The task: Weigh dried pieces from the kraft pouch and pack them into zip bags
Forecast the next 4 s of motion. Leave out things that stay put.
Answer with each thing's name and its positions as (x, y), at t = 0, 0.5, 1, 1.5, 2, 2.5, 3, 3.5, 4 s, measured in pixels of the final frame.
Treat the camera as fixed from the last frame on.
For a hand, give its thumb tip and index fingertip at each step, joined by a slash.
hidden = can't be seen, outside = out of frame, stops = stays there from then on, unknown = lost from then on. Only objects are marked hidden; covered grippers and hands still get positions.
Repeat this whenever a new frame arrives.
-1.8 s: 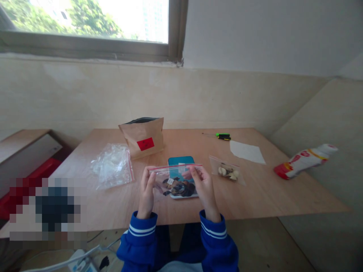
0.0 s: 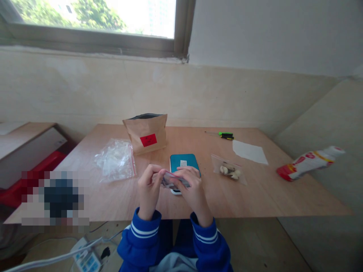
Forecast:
clear zip bag of dark dried pieces: (172, 181) (176, 185) (181, 186) (173, 182) (176, 185) (174, 184) (171, 182) (174, 179) (220, 162)
left hand: (163, 170)/(164, 175) (171, 176)/(172, 177) (180, 181)/(183, 183) (164, 175)/(166, 176) (165, 174)/(165, 177) (161, 172)/(161, 174) (157, 170)/(161, 176) (149, 167)/(154, 172) (148, 168)/(155, 163)
right hand: (171, 178)/(171, 177) (182, 176)/(177, 178) (189, 175)/(184, 179) (183, 173)/(178, 179) (183, 175)/(180, 180) (182, 176)/(179, 178) (186, 176)/(181, 175) (189, 178)/(184, 170) (231, 159)/(229, 161)

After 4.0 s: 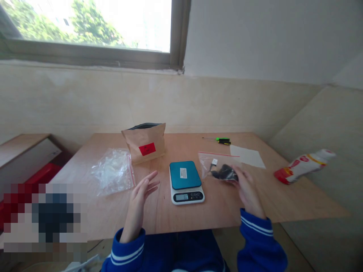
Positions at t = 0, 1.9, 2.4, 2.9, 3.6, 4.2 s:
clear zip bag of dark dried pieces: (220, 168) (229, 172) stops
kraft pouch with red label: (145, 142) (143, 160) (146, 163) (147, 164) (154, 157) (152, 154)
handful of brown dried pieces: hidden hidden hidden hidden (191, 155) (185, 173)
left hand: (148, 179)/(155, 173) (154, 175)/(160, 172) (147, 175)/(130, 163) (145, 174)/(138, 163) (144, 167)/(135, 158) (143, 161)/(134, 155)

